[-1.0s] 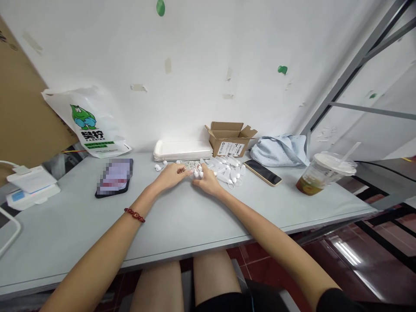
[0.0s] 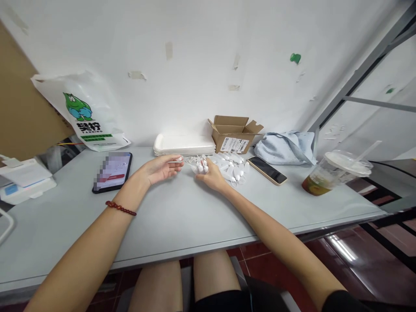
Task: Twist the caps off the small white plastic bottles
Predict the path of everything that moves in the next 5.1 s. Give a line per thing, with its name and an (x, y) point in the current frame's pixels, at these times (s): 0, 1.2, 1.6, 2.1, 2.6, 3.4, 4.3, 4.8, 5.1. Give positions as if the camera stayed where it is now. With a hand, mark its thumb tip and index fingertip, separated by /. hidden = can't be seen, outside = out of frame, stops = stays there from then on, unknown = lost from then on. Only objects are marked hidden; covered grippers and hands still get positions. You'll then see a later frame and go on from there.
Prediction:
bunch of small white plastic bottles: (202, 166) (195, 171) (193, 170) (195, 170) (195, 171) (195, 169) (198, 168) (196, 170) (194, 170)
handful of white bottle caps: hidden hidden hidden hidden hidden hidden (170, 162) (182, 165) (183, 165)
left hand: (182, 157)/(181, 158) (190, 169)/(187, 173) (189, 168)/(186, 173) (191, 170)/(192, 169) (191, 168)/(191, 168) (191, 166)/(191, 169) (179, 152)/(178, 157) (193, 170)/(195, 168) (192, 168)/(194, 171)
right hand: (196, 175)/(201, 166) (187, 181)/(192, 171) (186, 182)/(192, 165) (186, 181)/(192, 165) (186, 181)/(192, 165) (191, 178)/(192, 163) (190, 176)/(196, 162) (190, 179)/(191, 161) (190, 179)/(190, 164)

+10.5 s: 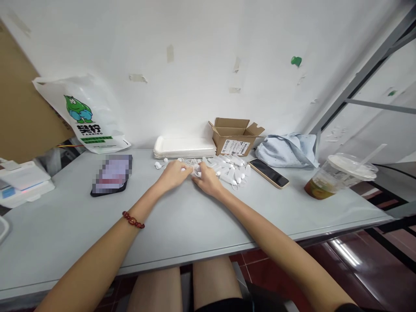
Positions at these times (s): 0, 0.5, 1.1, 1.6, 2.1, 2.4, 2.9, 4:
handful of white bottle caps: (183, 169) (176, 160) (186, 171) hidden hidden hidden hidden hidden
left hand: (192, 168)/(186, 178) (181, 156)/(177, 162) (198, 174)/(195, 179) (193, 168)/(188, 173) (198, 173)/(193, 179) (197, 170)/(191, 179) (197, 170)/(192, 182) (201, 172)/(193, 183)

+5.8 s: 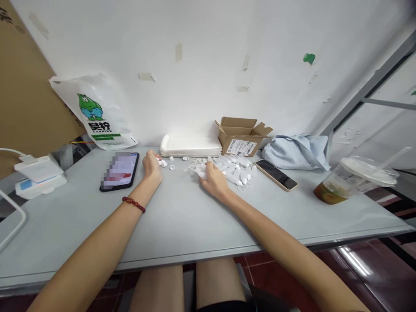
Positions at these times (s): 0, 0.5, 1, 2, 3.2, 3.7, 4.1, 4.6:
handful of white bottle caps: (162, 162) (171, 163) (172, 158) stops
left hand: (151, 151)/(155, 153) (163, 148)/(173, 147) (177, 169)/(171, 159) (191, 169)/(179, 156) (181, 168)/(188, 165) (182, 168)/(193, 162) (178, 166)/(187, 164) (182, 171)/(170, 156)

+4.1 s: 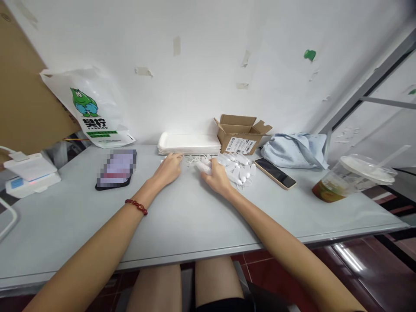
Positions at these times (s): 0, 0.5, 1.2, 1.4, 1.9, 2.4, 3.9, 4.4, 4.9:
bunch of small white plastic bottles: (204, 167) (205, 168) (205, 168) (207, 166) (209, 162) (199, 177) (199, 174) (195, 176) (224, 157)
left hand: (177, 164)/(186, 162) (181, 169)/(168, 154) (174, 165)/(167, 155) (172, 163)/(167, 152) (201, 163)/(203, 163) (208, 160)/(213, 169) (192, 153)/(194, 159) (186, 148)/(187, 155) (205, 146)/(202, 142)
right hand: (203, 173)/(207, 167) (204, 172)/(207, 166) (204, 173)/(206, 164) (202, 172)/(207, 164) (201, 173)/(201, 168) (196, 190)/(194, 184) (195, 186)/(197, 180) (192, 188)/(198, 183) (221, 164)/(224, 162)

